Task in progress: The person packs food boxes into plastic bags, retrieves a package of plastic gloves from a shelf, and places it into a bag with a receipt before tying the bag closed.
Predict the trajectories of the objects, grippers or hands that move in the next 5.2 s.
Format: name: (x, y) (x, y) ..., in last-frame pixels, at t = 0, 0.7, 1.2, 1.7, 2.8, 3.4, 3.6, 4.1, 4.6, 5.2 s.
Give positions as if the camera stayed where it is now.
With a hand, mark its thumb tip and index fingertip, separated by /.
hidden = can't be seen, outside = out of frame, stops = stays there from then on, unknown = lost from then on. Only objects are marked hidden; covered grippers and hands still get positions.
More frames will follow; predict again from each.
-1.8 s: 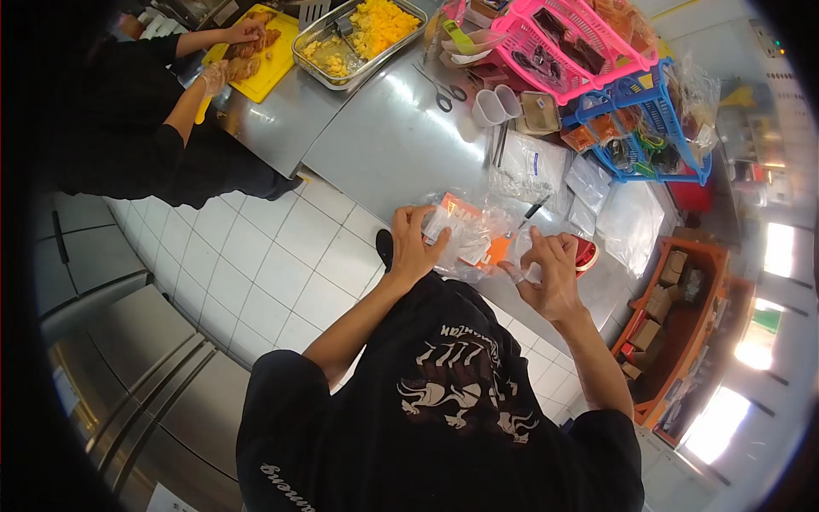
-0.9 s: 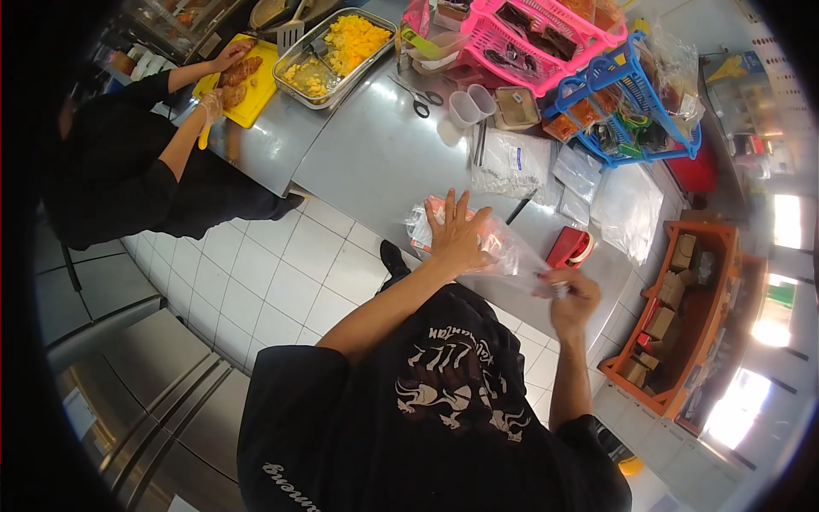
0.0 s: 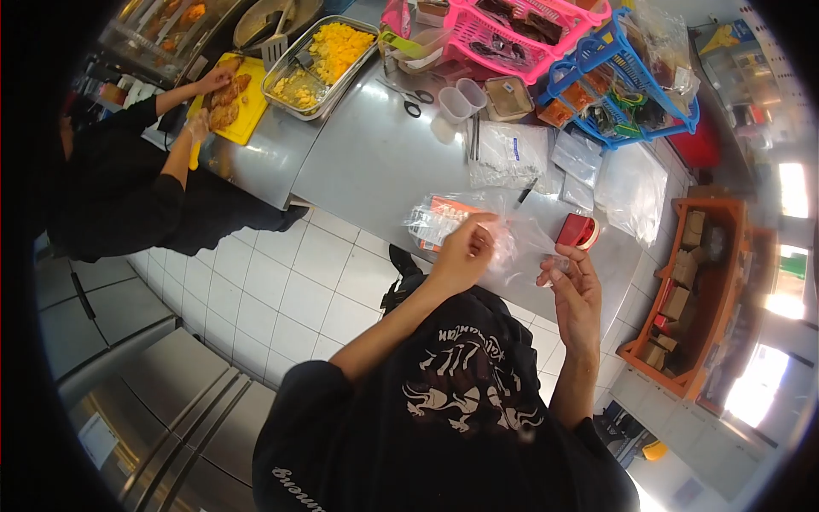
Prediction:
clear plastic bag: (496, 238) (482, 241) (473, 246) (461, 231) (499, 239) (496, 244) (498, 244) (468, 244) (493, 244) (503, 233)
left hand: (490, 254)/(494, 219) (470, 289)/(464, 254) (494, 261)/(499, 223) (484, 240)/(494, 217) (466, 234)/(467, 220) (480, 237)/(479, 243) (514, 265)/(514, 252) (515, 294)/(519, 269) (410, 236)/(403, 225) (421, 208)/(425, 211)
right hand: (552, 271)/(558, 243) (511, 243)/(536, 210) (464, 284)/(482, 230) (437, 238)/(446, 212) (554, 252)/(567, 222) (547, 268)/(546, 260) (463, 250)/(457, 235) (461, 232)/(449, 214) (450, 255)/(453, 206) (458, 259)/(457, 209)

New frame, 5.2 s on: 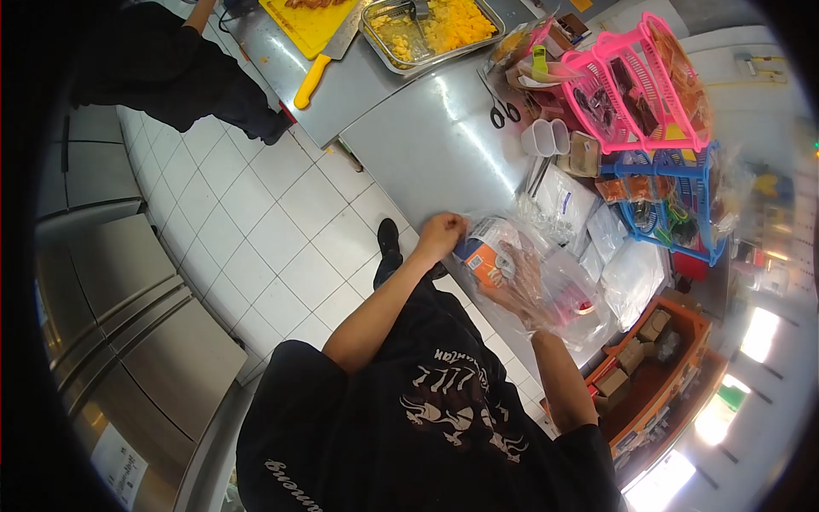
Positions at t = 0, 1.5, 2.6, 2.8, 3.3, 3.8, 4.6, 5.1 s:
clear plastic bag: (531, 275) (545, 266) (501, 257) (498, 237) (517, 249) (503, 253) (496, 240) (536, 239)
orange and blue food box: (494, 253) (535, 256) (482, 227) (482, 228) (491, 229) (507, 242) (501, 247) (524, 251)
left hand: (464, 216)/(463, 219) (547, 304)/(542, 295) (507, 260)/(522, 254) (508, 263)/(529, 256) (509, 261)/(523, 253) (508, 263)/(532, 253) (499, 245)/(509, 238) (571, 222)/(553, 201)
right hand: (482, 281)/(504, 236) (569, 311)/(612, 274) (505, 273)/(557, 237) (510, 247)/(506, 244) (558, 286)/(564, 256) (486, 247)/(495, 251) (450, 242)/(475, 210) (541, 310)/(580, 304)

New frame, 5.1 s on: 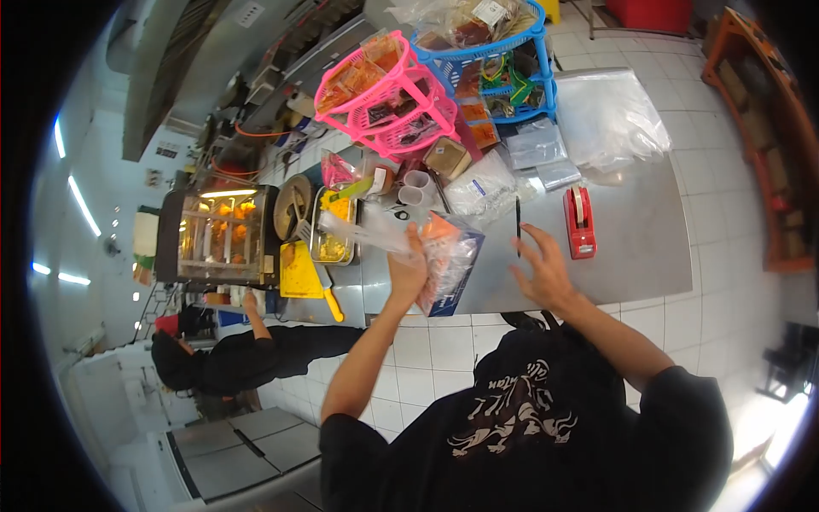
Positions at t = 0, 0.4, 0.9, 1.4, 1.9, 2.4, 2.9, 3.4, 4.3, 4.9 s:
clear plastic bag: (433, 256) (463, 252) (465, 291) (478, 271) (467, 259) (454, 267) (477, 283) (477, 278) (471, 276) (484, 278)
orange and blue food box: (447, 265) (482, 265) (477, 297) (480, 288) (464, 277) (450, 258) (473, 273) (474, 273) (471, 277) (484, 276)
left hand: (423, 228)/(416, 229) (434, 236)/(436, 238) (459, 291)/(458, 298) (465, 280)/(459, 280) (472, 275)/(467, 269) (470, 285)/(471, 270) (474, 288)/(472, 280) (468, 290)/(469, 290) (471, 280)/(471, 279) (478, 286)/(475, 285)
right hand: (503, 276)/(509, 239) (495, 289)/(480, 233) (507, 279)/(490, 275) (489, 256)/(493, 256) (456, 236)/(458, 255) (436, 317)/(442, 314) (479, 218)/(473, 211) (493, 222)/(489, 213) (519, 178)/(529, 161) (518, 176)/(531, 167)

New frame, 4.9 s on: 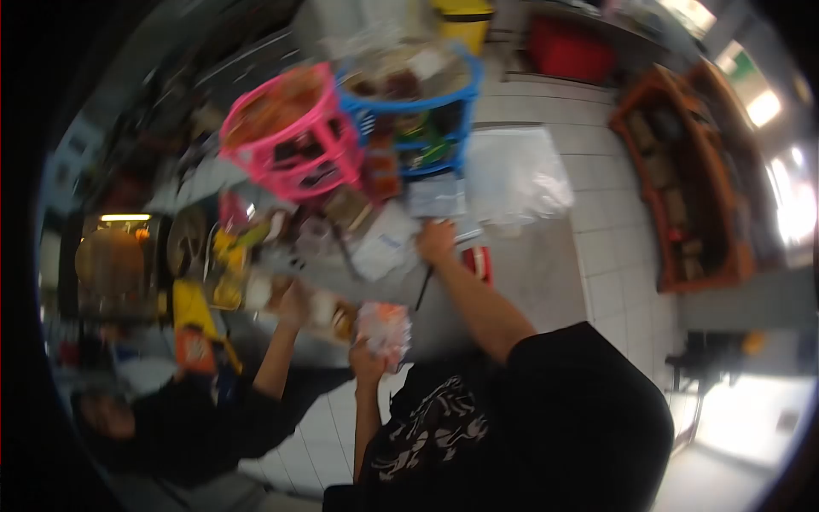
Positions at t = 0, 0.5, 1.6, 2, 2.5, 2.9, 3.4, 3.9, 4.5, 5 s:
clear plastic bag: (384, 334) (387, 336) (405, 343) (407, 347) (403, 346) (401, 354) (530, 346) (540, 301) (544, 307) (531, 309)
orange and blue food box: (384, 332) (384, 333) (408, 342) (404, 345) (403, 343) (409, 346) (542, 334) (555, 304) (545, 302) (541, 301)
white zip tie: hidden hidden hidden hidden (484, 239) (529, 325) (615, 315) (561, 318) hidden hidden
left hand: (379, 342)/(375, 341) (387, 347)/(385, 344) (410, 352)/(404, 344) (405, 355)/(404, 356) (409, 352)/(407, 348) (403, 362)/(403, 357) (522, 347)/(523, 343) (546, 313)/(534, 318) (551, 316)/(546, 312) (541, 313)/(538, 312)
right hand: (416, 230)/(430, 221) (437, 222)/(443, 206) (444, 225)/(438, 215) (441, 225)/(441, 218) (485, 226)/(484, 227) (551, 324)/(550, 319) (629, 300)/(632, 293) (569, 316)/(572, 313) (552, 325)/(556, 318) (550, 312)/(548, 310)

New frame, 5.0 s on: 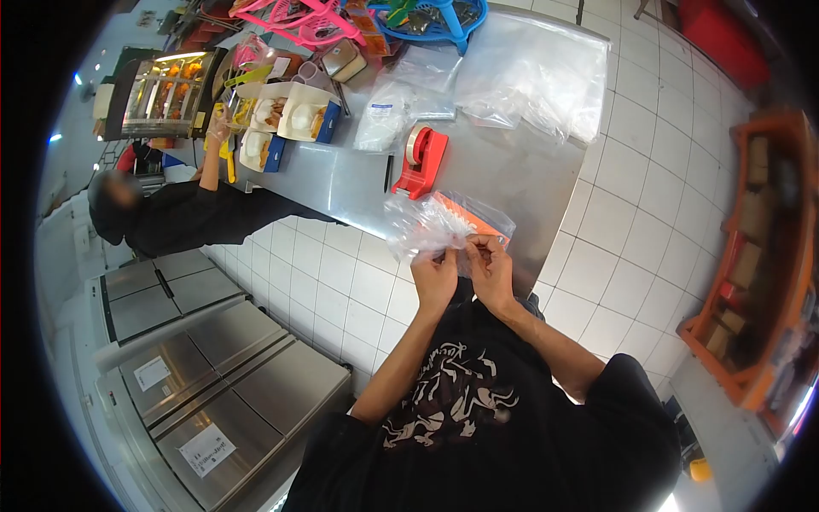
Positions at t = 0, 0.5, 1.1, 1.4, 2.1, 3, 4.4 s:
clear plastic bag: (445, 225) (455, 227) (453, 239) stops
left hand: (455, 238)/(456, 235) (456, 244)/(454, 234) (458, 249)/(459, 234) (454, 249)/(457, 233) (458, 254)/(459, 229) stops

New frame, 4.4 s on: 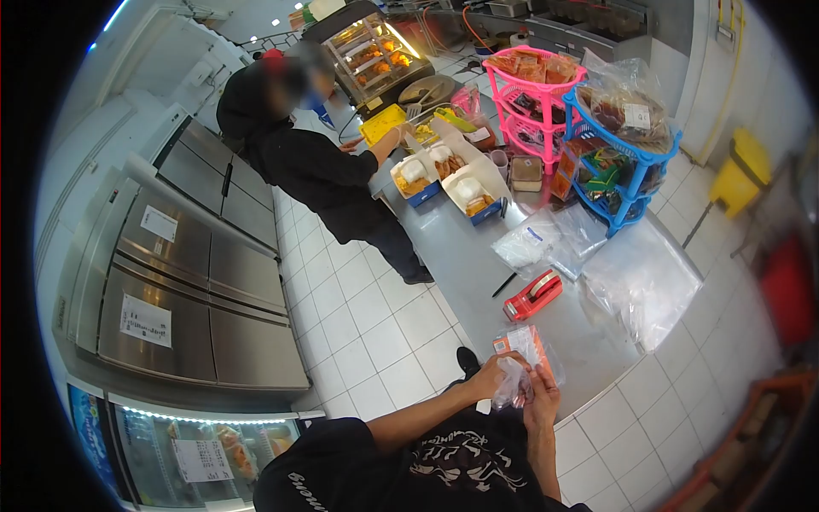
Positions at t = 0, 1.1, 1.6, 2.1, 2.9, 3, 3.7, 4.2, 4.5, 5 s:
orange and blue food box: (527, 358) (524, 365) (523, 367) (522, 365) (528, 367) (529, 370) (531, 376) (527, 364) stops
left hand: (521, 381)/(526, 366) (528, 381)/(526, 368) (524, 379)/(525, 370) (518, 384)/(528, 372) (534, 366)/(528, 360) (534, 365)/(528, 358) (541, 366)/(535, 355) (533, 368)/(530, 365) (531, 372)/(528, 370) (533, 364)/(532, 362)

